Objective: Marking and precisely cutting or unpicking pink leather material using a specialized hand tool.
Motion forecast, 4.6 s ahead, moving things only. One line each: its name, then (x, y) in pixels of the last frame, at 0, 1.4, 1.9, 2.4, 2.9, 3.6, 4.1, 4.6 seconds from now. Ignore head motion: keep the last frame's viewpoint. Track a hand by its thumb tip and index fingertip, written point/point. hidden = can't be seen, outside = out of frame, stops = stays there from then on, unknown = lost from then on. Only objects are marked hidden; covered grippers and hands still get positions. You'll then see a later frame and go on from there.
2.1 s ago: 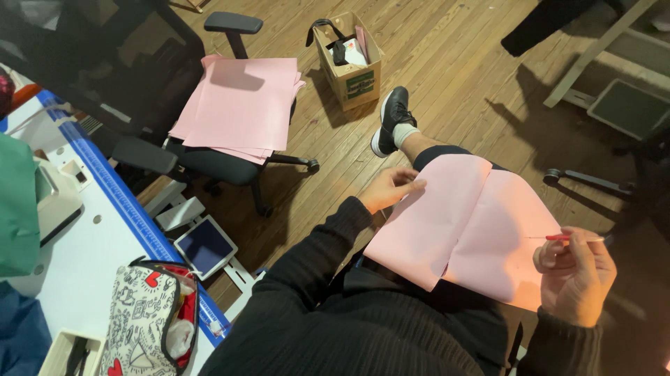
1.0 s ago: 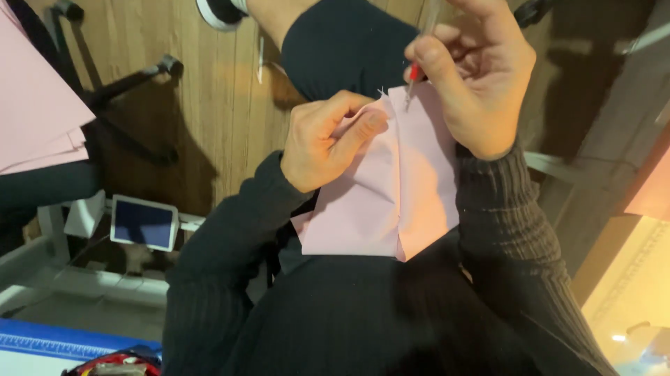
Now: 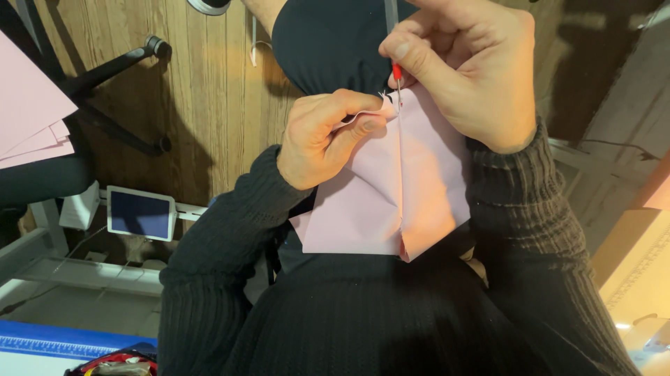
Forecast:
red seam ripper with clear handle: (396, 61) (397, 64) (391, 66) (387, 67) (377, 73) (392, 57) (390, 63) (390, 63)
left hand: (382, 122)/(381, 108) (376, 116)/(381, 107) (377, 116)/(379, 107) (379, 115)/(380, 106) (378, 113)/(380, 105) (371, 108)/(373, 105) (368, 106)/(366, 107) (367, 104)/(365, 106)
right hand: (402, 44)/outside (399, 43)/(405, 40) (396, 55)/(398, 44) (387, 47)/(388, 47) (378, 58)/(360, 25) (397, 36)/(399, 40) (398, 50)/(403, 35) (395, 45)/(397, 31)

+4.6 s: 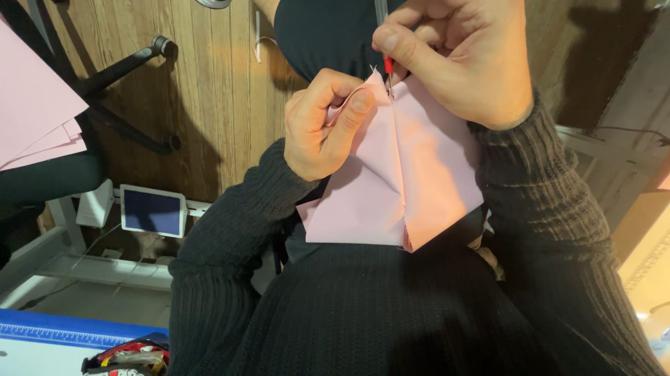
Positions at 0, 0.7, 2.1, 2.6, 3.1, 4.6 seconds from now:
red seam ripper with clear handle: (386, 53) (380, 57) (378, 62) (385, 58) (413, 33) (402, 57)
left hand: (364, 96)/(363, 99) (360, 98)/(360, 100) (361, 95)/(356, 97) (360, 96)/(357, 99) (357, 95)/(353, 99) (368, 108)/(355, 77)
right hand: (391, 35)/(393, 20) (383, 40)/(388, 24) (375, 56)/(372, 8) (385, 44)/outside (415, 22)/(414, 4) (409, 34)/(405, 4)

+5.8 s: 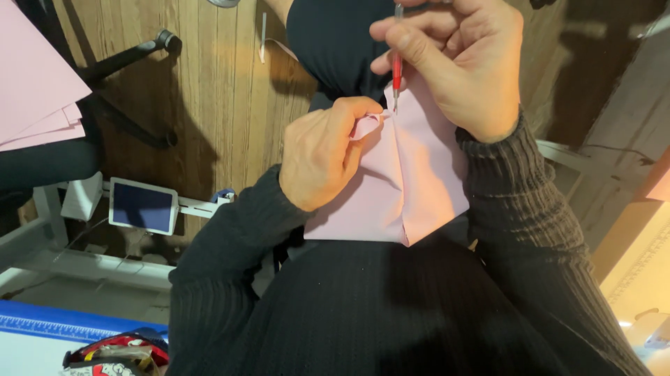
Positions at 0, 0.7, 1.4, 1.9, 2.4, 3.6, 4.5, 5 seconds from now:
red seam ripper with clear handle: (397, 63) (383, 77) (382, 77) (381, 69) (381, 72) (374, 75) (365, 81) (370, 67)
left hand: (370, 128)/(371, 112) (369, 125)/(373, 110) (363, 124)/(363, 116) (364, 120)/(361, 112) (365, 122)/(363, 117) (369, 122)/(363, 115) (373, 125)/(365, 115) (363, 120)/(358, 114)
right hand: (397, 32)/(402, 3) (374, 50)/(379, 14) (378, 45)/(380, 13) (376, 54)/(381, 23) (386, 40)/(379, 12) (376, 50)/(360, 17) (361, 63)/(341, 29) (370, 44)/(359, 34)

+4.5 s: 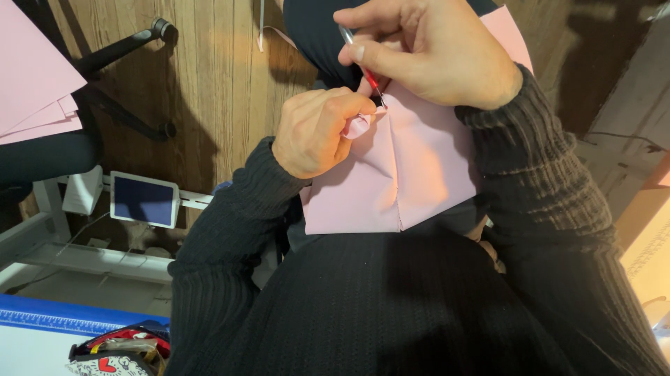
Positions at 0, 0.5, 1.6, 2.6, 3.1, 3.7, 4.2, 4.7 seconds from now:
red seam ripper with clear handle: (365, 69) (371, 53) (366, 68) (366, 75) (365, 82) (365, 83) (371, 85) (383, 72)
left hand: (374, 114)/(365, 103) (363, 109)/(358, 102) (353, 115)/(354, 109) (361, 125)/(358, 123) (359, 126)/(359, 123) (359, 129)/(360, 125) (361, 137)/(363, 129) (358, 125)/(352, 122)
right hand: (362, 50)/(342, 16) (371, 29)/(360, 20) (372, 45)/(355, 5) (368, 55)/(348, 20) (364, 62)/(342, 29) (362, 65)/(334, 30) (365, 66)/(336, 35) (383, 51)/(368, 23)

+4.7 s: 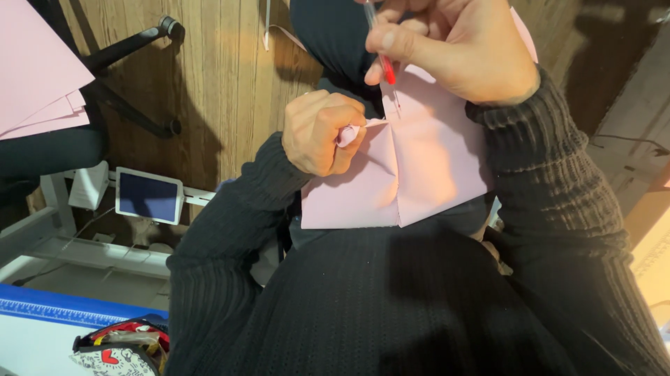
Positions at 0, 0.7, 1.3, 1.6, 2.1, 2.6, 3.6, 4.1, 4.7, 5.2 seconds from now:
red seam ripper with clear handle: (385, 64) (381, 84) (384, 90) (404, 60) (387, 74) (387, 80) (387, 94) (382, 95) (377, 93) (378, 88)
left hand: (361, 120)/(355, 116) (355, 119)/(355, 114) (361, 120)/(353, 113) (389, 129)/(373, 98) (375, 119)/(375, 111) (379, 124)/(372, 115) (378, 126)/(371, 118) (373, 127)/(372, 116) (375, 126)/(368, 119) (376, 123)/(373, 115)
right hand: (385, 42)/(370, 14) (373, 68)/(368, 31) (374, 83)/(377, 44) (389, 36)/(406, 35) (380, 55)/(379, 12) (378, 61)/(375, 21) (384, 88)/(382, 53) (379, 95)/(370, 58) (378, 82)/(365, 48) (377, 76)/(363, 34)

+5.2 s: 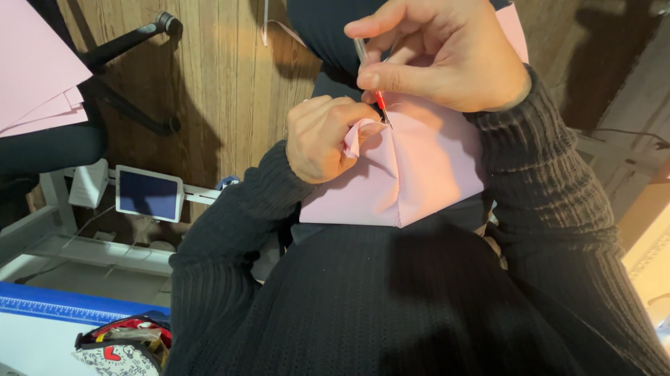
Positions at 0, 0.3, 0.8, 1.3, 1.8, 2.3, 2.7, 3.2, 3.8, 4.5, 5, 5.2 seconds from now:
stitched pink leather piece: (398, 149) (398, 149) (396, 141) (408, 100) (412, 79) (417, 92) (419, 100) (432, 107) (412, 121) (375, 68) (369, 69) (371, 88)
red seam ripper with clear handle: (376, 89) (378, 107) (408, 65) (489, 20) outside outside (502, 1) outside (500, 28) hidden hidden hidden
left hand: (374, 124)/(371, 116) (374, 126)/(364, 117) (376, 101)/(373, 100) (419, 38)/outside (371, 78)/(336, 43) (341, 77)/(336, 66) (378, 22)/outside (410, 17)/(386, 23) (383, 25)/(372, 31) (257, 50)/(242, 25) (274, 61)/(268, 45) (250, 47)/(249, 38)
right hand: (375, 78)/(360, 36) (370, 96)/(354, 60) (403, 38)/(407, 21) outside outside outside outside outside (521, 5)/outside (503, 29)/(499, 45) (511, 31)/(536, 44) (534, 16)/(554, 38)

